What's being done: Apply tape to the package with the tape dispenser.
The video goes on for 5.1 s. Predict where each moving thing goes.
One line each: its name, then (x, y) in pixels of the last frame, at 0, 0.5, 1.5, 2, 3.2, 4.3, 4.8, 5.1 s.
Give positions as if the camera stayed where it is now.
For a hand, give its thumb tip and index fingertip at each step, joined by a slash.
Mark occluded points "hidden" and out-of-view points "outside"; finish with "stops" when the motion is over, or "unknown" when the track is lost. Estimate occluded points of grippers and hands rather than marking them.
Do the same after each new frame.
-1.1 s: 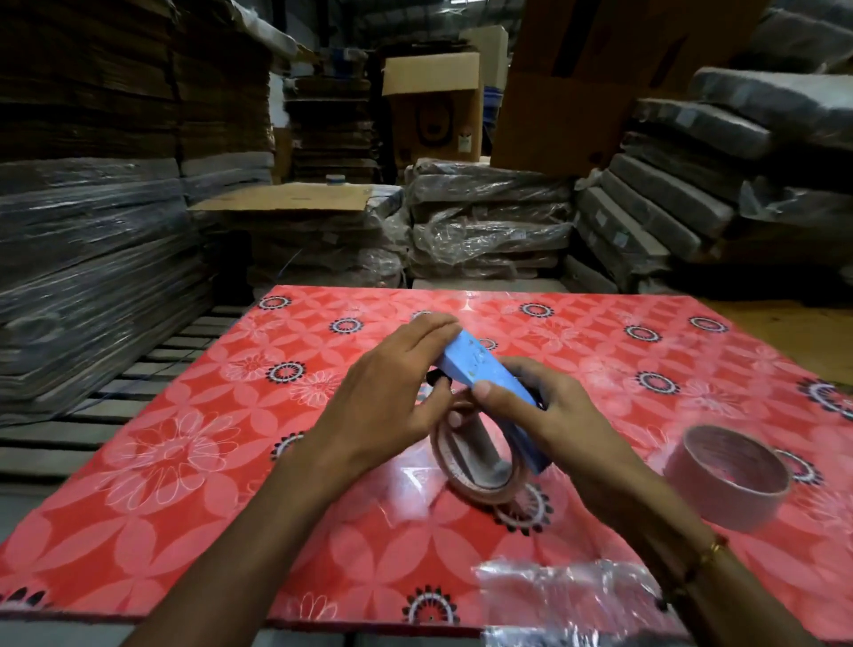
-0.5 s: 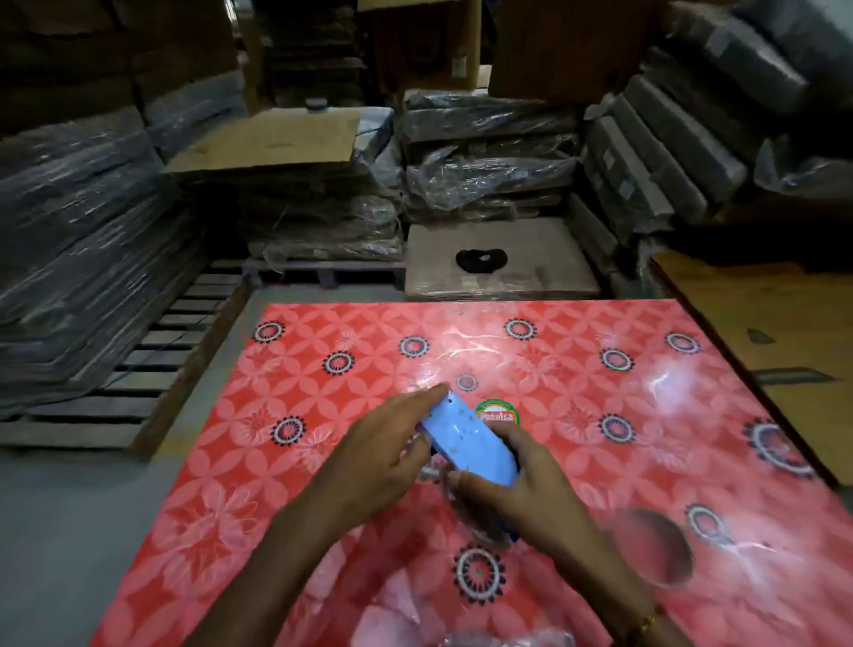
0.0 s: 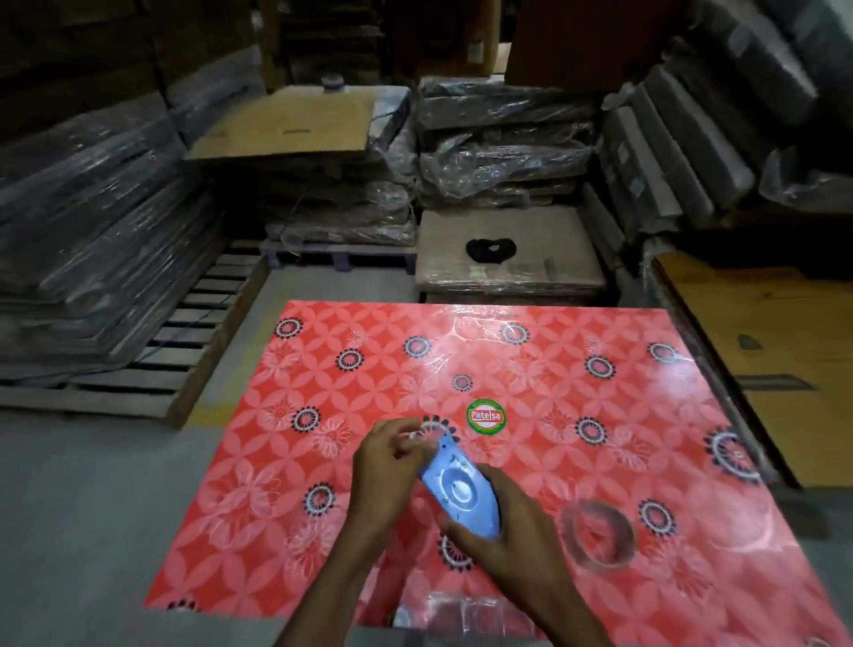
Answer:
blue tape dispenser with tape roll: (461, 491) (464, 523) outside outside outside outside outside outside
left hand: (430, 447)/(428, 426) (436, 469)/(439, 472) (459, 629)/(464, 639) (476, 596)/(484, 607) (480, 600)/(482, 539) (493, 588)/(481, 522) stops
right hand: (440, 521)/(455, 476) (445, 557)/(461, 504) outside outside outside outside outside outside

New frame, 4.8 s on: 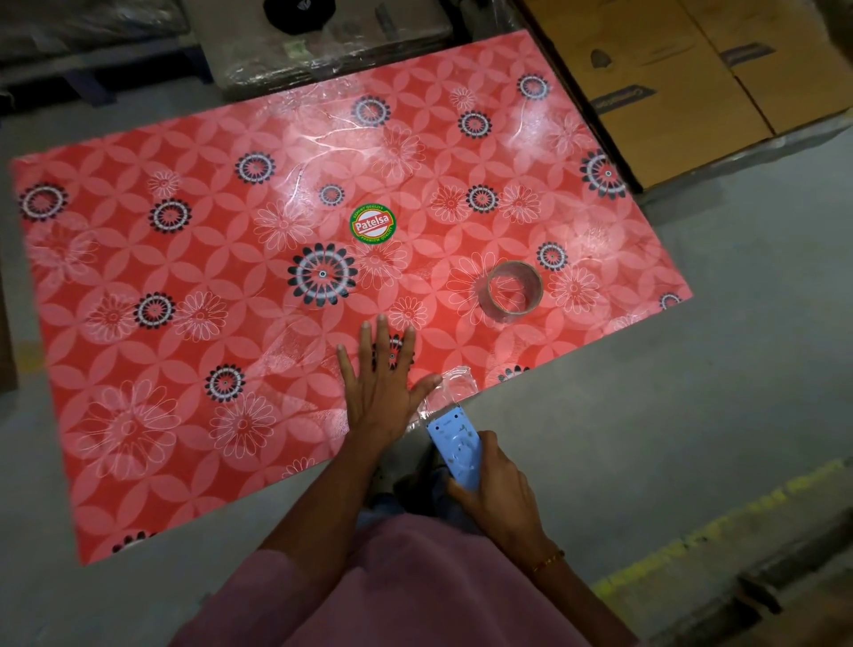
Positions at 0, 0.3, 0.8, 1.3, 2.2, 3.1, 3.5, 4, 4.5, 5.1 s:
blue tape dispenser with tape roll: (457, 448) (460, 451) (456, 446) (451, 444) (486, 494) (391, 411) (372, 352) (401, 295) (402, 277) (360, 256)
left hand: (435, 373)/(406, 324) (435, 373)/(405, 325) (437, 375)/(405, 324) (436, 374)/(404, 324) (413, 373)/(412, 345) (344, 358)/(351, 373) (298, 333)/(313, 341) (338, 320)/(338, 318) (343, 302)/(330, 282) (305, 275)/(300, 272)
right hand: (440, 475)/(473, 439) (443, 479)/(475, 450) (437, 473)/(473, 444) (438, 473)/(470, 442) (478, 467)/(476, 489) (396, 379)/(390, 397) (381, 310)/(375, 330) (403, 251)/(411, 276) (404, 239)/(407, 259) (362, 221)/(363, 236)

